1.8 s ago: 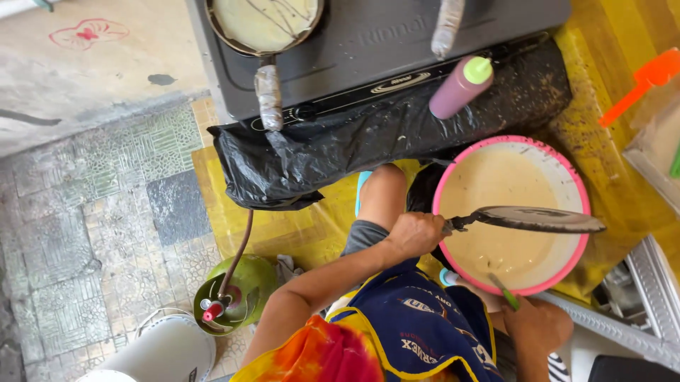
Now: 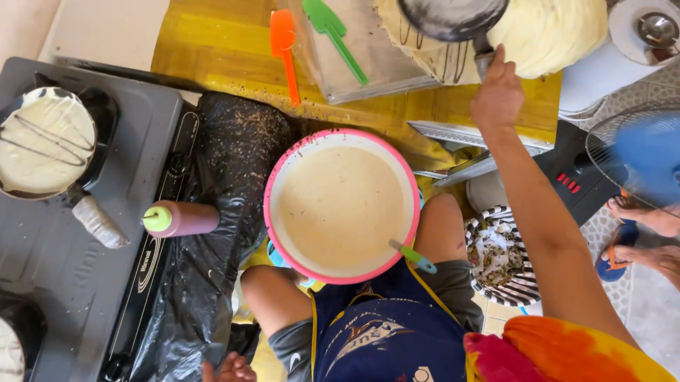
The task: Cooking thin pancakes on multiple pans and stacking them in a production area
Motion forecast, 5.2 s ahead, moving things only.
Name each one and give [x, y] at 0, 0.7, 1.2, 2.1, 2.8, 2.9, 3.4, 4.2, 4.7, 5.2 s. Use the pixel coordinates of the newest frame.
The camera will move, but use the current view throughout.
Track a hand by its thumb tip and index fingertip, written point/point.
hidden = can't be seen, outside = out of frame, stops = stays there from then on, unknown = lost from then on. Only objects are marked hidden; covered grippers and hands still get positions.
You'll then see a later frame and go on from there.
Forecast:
small frying pan with wrapped handle: [453, 11] [245, 94] [121, 367] [346, 240] [227, 282] [186, 314] [246, 267] [301, 215] [284, 202] [281, 198]
squeeze bottle with green cap: [183, 219] [183, 219] [183, 219] [383, 264] [270, 194] [231, 208] [174, 233] stops
ladle with green handle: [404, 250] [404, 250] [404, 250] [404, 250] [404, 250] [404, 250] [407, 239] [413, 216] [344, 214] [309, 226]
left hand: [208, 354]/[241, 346] [314, 269]/[282, 239] outside [339, 324]/[338, 316] outside outside [283, 375]/outside [284, 292]/[264, 305] [275, 272]/[282, 284] [308, 286]/[318, 284]
right hand: [484, 91]/[503, 48] [341, 173]/[331, 193] [188, 262]/[196, 199] [379, 295]/[374, 252] [260, 213]/[258, 179] [222, 234]/[221, 187] [346, 257]/[343, 234] [461, 227]/[457, 211] [406, 233]/[387, 220] [387, 245]/[365, 232]

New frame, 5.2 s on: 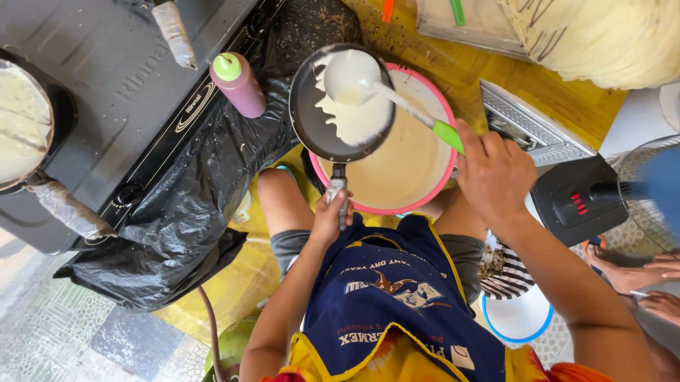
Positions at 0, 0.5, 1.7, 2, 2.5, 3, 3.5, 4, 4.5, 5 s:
small frying pan with wrapped handle: [342, 103] [392, 130] [423, 128] [414, 138] [368, 130] [384, 132] [366, 116] [351, 94] outside outside
small frying pan with wrapped handle: [172, 32] [172, 32] [172, 32] [172, 32] [172, 32] [172, 32] [172, 32] outside outside [499, 7]
ladle with green handle: [404, 104] [428, 125] [448, 114] [449, 112] [461, 139] [424, 194] [430, 206] stops
left hand: [342, 189]/[349, 194] [355, 161]/[356, 180] [381, 215]/[377, 215] [368, 211]/[363, 215] [334, 201]/[321, 195] [325, 194]/[321, 179] [341, 197]/[328, 187] [310, 162]/[310, 162] [169, 15]/[185, 38] [130, 4]/[155, 24]
right hand: [471, 145]/[459, 124] [474, 171]/[474, 149] [495, 168]/[488, 144] [487, 164]/[491, 144] [486, 181]/[495, 166] [442, 211]/[443, 202] [344, 190]/[335, 172] [137, 13]/[157, 25] outside [520, 112]/[503, 99]

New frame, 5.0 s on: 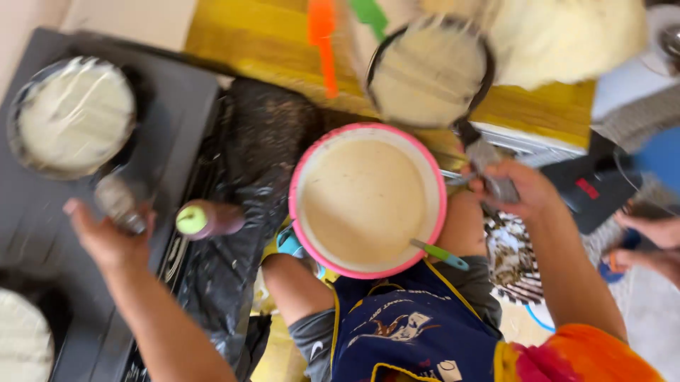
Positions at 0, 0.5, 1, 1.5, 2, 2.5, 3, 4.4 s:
small frying pan with wrapped handle: [430, 72] [509, 18] [234, 139] outside [338, 267] [378, 259] [158, 347] [344, 227]
squeeze bottle with green cap: [210, 220] [210, 220] [210, 220] [207, 220] [392, 261] [464, 267] [250, 214] [215, 222]
ladle with green handle: [430, 249] [430, 249] [430, 249] [430, 249] [430, 249] [430, 249] [430, 249] [439, 219]
left hand: [81, 206]/[113, 200] [301, 304]/[311, 334] [378, 262]/[341, 232] outside [350, 330]/[347, 347] [379, 321]/[375, 334] outside [327, 280]/[316, 302]
right hand: [487, 170]/[466, 154] [545, 94]/[559, 58] [364, 209]/[347, 230] [199, 240]/[208, 190] [379, 289]/[369, 234] [446, 294]/[444, 243] [244, 238]/[247, 187] [501, 238]/[491, 213]

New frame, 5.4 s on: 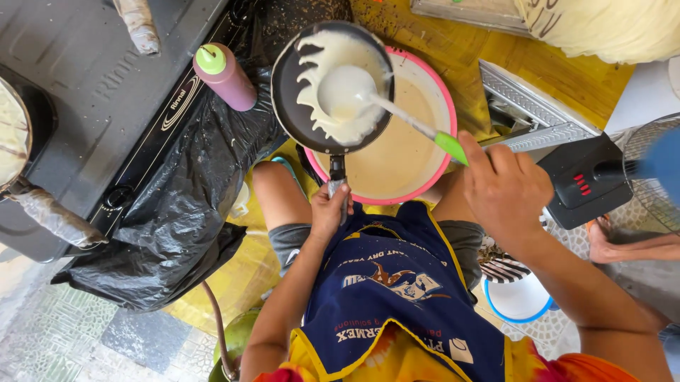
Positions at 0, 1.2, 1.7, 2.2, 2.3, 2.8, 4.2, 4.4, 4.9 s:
small frying pan with wrapped handle: [8, 136] [8, 136] [8, 136] [8, 136] [8, 136] [8, 136] outside outside [200, 16]
small frying pan with wrapped handle: [333, 88] [415, 126] [409, 122] [406, 127] [392, 123] [372, 118] [342, 112] [234, 82] outside
ladle with green handle: [406, 118] [470, 107] [457, 104] [454, 96] [457, 100] [462, 105] [432, 193] stops
left hand: [346, 185]/[347, 192] [377, 206]/[369, 214] [378, 205]/[372, 213] [370, 204]/[368, 212] [363, 200]/[361, 208] [347, 196]/[331, 204] [304, 202]/[303, 209] [244, 207]/[247, 219] [52, 202]/[78, 206]
right hand: [481, 154]/[463, 135] [519, 167]/[516, 142] [508, 168]/[507, 140] [494, 154]/[499, 132] [494, 155]/[500, 133] [498, 161]/[505, 135] [33, 212]/[56, 215] outside [328, 131]/[291, 119]

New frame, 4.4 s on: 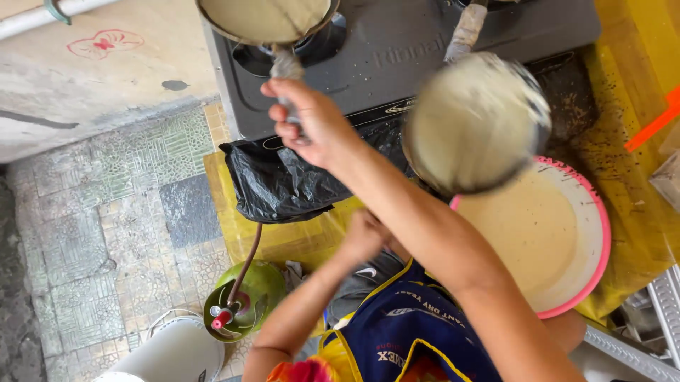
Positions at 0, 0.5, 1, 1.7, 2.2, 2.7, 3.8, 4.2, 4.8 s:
small frying pan with wrapped handle: [268, 11] [549, 85] outside outside [431, 105] [408, 171] [498, 197] [363, 147] [535, 240]
small frying pan with wrapped handle: [476, 124] [288, 23] [276, 32] stops
squeeze bottle with green cap: [467, 116] [467, 116] [467, 116] [467, 116] [467, 116] [522, 142] [600, 220] [457, 120] [458, 118]
ladle with green handle: [523, 324] [523, 324] [523, 324] [523, 324] [523, 324] [523, 324] [523, 324] [539, 319] [565, 311]
left hand: [398, 215]/[390, 226] [292, 105]/[298, 119] [306, 181]/[328, 189] [427, 222]/[432, 227] [398, 251]/[393, 233] [368, 257]/[361, 275] [419, 273]/[411, 283] [358, 279]/[354, 291] [444, 265]/[424, 270]
right hand: [273, 80]/[266, 87] [577, 249]/[536, 206] outside outside [463, 198]/[442, 200] [503, 137]/[548, 117] [573, 210]/[619, 195] [441, 138]/[489, 112] [573, 329]/[570, 330]

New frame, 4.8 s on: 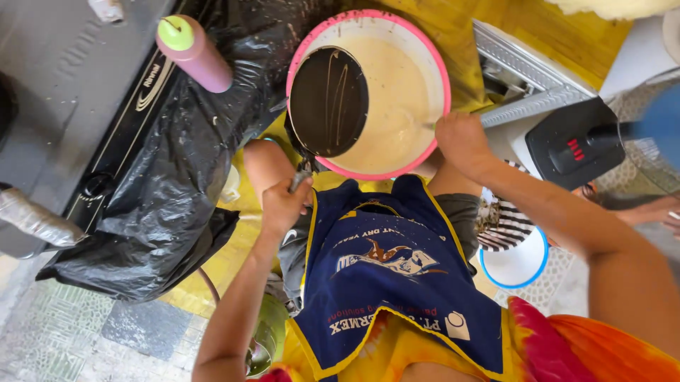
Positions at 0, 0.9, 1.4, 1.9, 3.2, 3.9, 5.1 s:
small frying pan with wrapped handle: [328, 102] [327, 68] [327, 70] [376, 96] [376, 93] [384, 105] outside
small frying pan with wrapped handle: [106, 10] [106, 10] [106, 10] [106, 10] [106, 10] [106, 10] outside
ladle with green handle: [430, 126] [406, 78] [402, 68] [418, 90] [471, 77] [418, 158] [310, 101]
left hand: [313, 182]/[306, 200] [309, 136]/[310, 154] [334, 163]/[341, 175] [349, 143]/[349, 162] [346, 175]/[332, 180] [332, 173]/[316, 168] outside
right hand: [451, 132]/[451, 135] [465, 117]/[457, 92] [464, 110]/[452, 86] [457, 137]/[460, 113] [486, 137]/[498, 120] [431, 173]/[427, 159] outside

